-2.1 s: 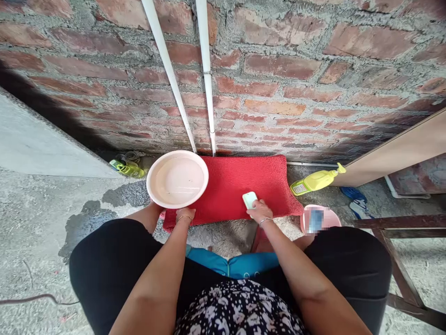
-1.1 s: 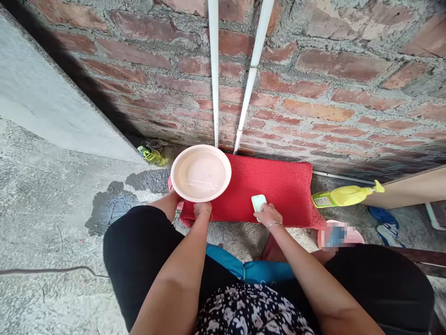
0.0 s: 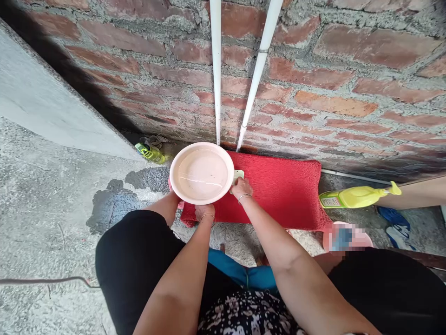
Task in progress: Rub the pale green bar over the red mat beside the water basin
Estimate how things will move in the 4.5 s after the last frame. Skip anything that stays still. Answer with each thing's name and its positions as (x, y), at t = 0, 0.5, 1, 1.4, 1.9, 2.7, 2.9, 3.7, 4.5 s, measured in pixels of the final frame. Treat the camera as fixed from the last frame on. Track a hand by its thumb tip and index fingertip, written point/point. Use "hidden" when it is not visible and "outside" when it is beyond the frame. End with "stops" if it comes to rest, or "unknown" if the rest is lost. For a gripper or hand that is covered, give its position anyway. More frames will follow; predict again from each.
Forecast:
pale green bar: (238, 178) (303, 196) (237, 172) (288, 183) (246, 171) (267, 188) (316, 201) (300, 208) (319, 223)
left hand: (207, 205)/(201, 206) (219, 202)/(211, 203) (229, 209)/(217, 202) stops
right hand: (230, 186)/(236, 183) (290, 197)/(298, 198) (235, 181)/(239, 176) (277, 187)/(285, 186) (242, 180)/(248, 175) (265, 199)/(269, 194) (307, 205)/(314, 206) (294, 217)/(300, 214) (312, 228)/(319, 227)

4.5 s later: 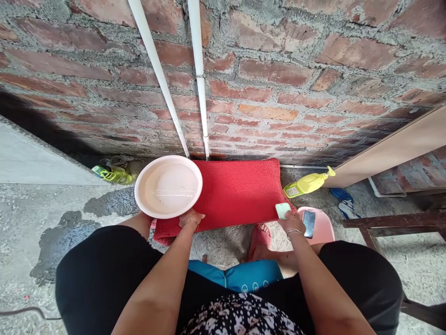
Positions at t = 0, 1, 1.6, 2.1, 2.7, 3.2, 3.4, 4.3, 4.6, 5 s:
pale green bar: (284, 212) (223, 188) (252, 182) (282, 184) (223, 179) (227, 176) (210, 177) (204, 164) (254, 162) (227, 175)
right hand: (279, 218)/(284, 216) (223, 198)/(226, 192) (248, 189)/(253, 185) (273, 188)/(279, 188) (222, 188)/(225, 183) (222, 183)/(228, 180) (209, 186)/(211, 180) (205, 173)/(207, 167) (249, 169)/(255, 166) (224, 182)/(230, 178)

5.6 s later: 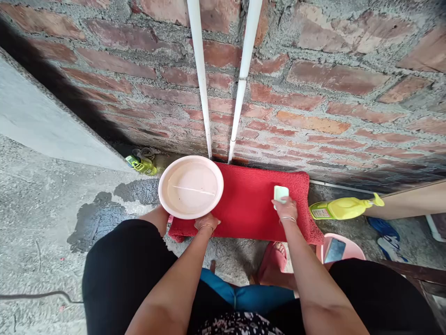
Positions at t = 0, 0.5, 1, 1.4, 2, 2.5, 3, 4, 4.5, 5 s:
pale green bar: (281, 195) (233, 199) (270, 204) (258, 204) (233, 197) (294, 210) (232, 190) (256, 204) (271, 221) (271, 225)
right hand: (272, 200)/(280, 198) (233, 209)/(236, 202) (263, 210)/(270, 207) (255, 212)/(260, 207) (231, 207)/(235, 201) (282, 213)/(290, 213) (232, 200)/(235, 194) (250, 211)/(257, 208) (265, 228)/(271, 226) (266, 234)/(272, 230)

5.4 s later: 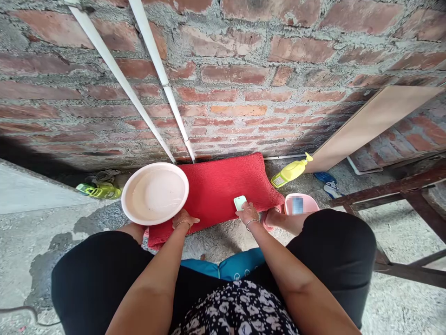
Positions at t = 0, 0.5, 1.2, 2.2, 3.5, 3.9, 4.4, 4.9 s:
pale green bar: (240, 204) (214, 203) (216, 208) (232, 225) (205, 207) (260, 195) (223, 192) (213, 190)
right hand: (238, 213)/(242, 209) (216, 211)/(219, 205) (219, 216)/(221, 209) (237, 223)/(234, 227) (209, 216)/(210, 209) (252, 199)/(258, 197) (223, 201)/(226, 195) (213, 198)/(217, 192)

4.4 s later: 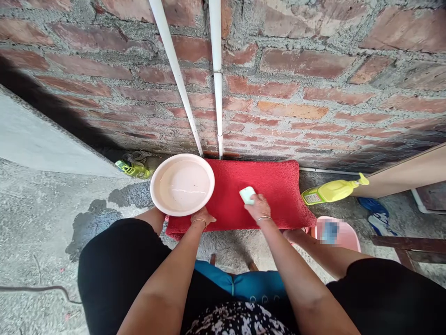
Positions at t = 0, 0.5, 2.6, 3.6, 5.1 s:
pale green bar: (248, 196) (238, 192) (284, 188) (271, 182) (278, 167)
right hand: (247, 206)/(251, 200) (237, 200)/(241, 195) (274, 190)/(281, 190) (262, 186)/(269, 185) (273, 173)/(278, 171)

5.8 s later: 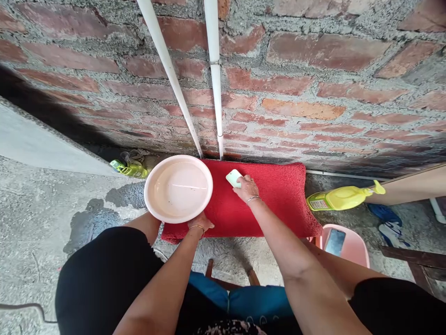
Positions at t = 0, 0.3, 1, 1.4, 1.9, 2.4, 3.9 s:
pale green bar: (235, 180) (305, 195) (257, 199) (268, 206) (243, 209) (259, 218) (281, 223)
right hand: (236, 189)/(238, 183) (294, 197)/(301, 197) (255, 210)/(259, 204) (262, 214)/(269, 211) (240, 217)/(246, 205) (254, 228)/(264, 215) (272, 227)/(285, 220)

